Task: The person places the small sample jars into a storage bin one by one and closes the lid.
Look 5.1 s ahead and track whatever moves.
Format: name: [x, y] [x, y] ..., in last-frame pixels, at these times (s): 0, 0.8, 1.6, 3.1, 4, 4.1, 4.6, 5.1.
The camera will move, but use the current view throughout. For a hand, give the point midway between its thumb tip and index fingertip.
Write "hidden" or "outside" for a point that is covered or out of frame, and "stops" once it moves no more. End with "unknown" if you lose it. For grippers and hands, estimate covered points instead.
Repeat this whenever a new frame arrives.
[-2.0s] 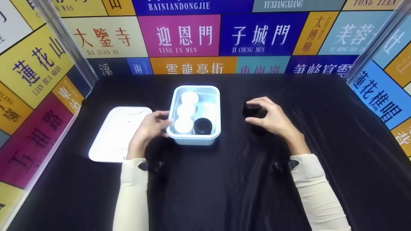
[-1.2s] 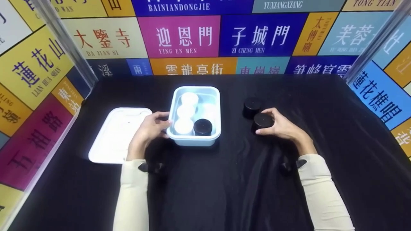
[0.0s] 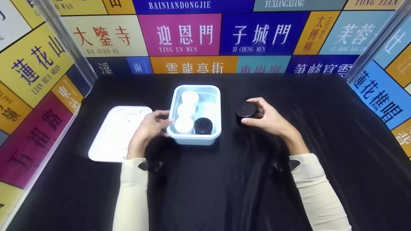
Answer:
small black sample jar: [246, 113] [221, 103] [207, 102] [204, 113] stops
right hand: [249, 109] [224, 98] [210, 99] [208, 101] [244, 96] [247, 96] [257, 96] [256, 101]

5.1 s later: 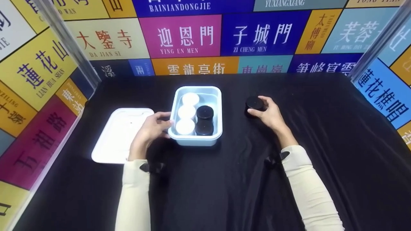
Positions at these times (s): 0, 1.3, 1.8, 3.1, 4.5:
small black sample jar: [255, 107] [241, 100] [225, 95] [207, 92] [204, 100]
right hand: [258, 101] [244, 94] [228, 87] [211, 88] [208, 91]

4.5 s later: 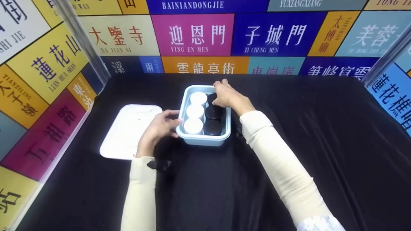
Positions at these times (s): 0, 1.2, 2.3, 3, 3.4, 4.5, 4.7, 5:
white plastic bin lid: [131, 131] [131, 131] [132, 137] [132, 109] [146, 88] [198, 97] [199, 100] [203, 106]
left hand: [186, 114] [138, 109] [116, 134] [108, 111] [119, 92] [170, 100] [168, 102] [177, 103]
right hand: [218, 91] [174, 106] [161, 139] [170, 117] [191, 96] [236, 87] [238, 92] [237, 105]

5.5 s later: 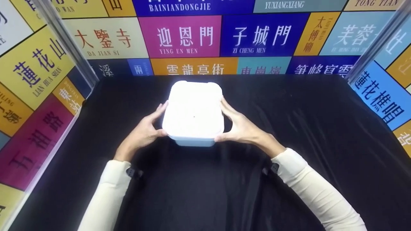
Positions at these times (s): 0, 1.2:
left hand: [171, 113] [177, 119]

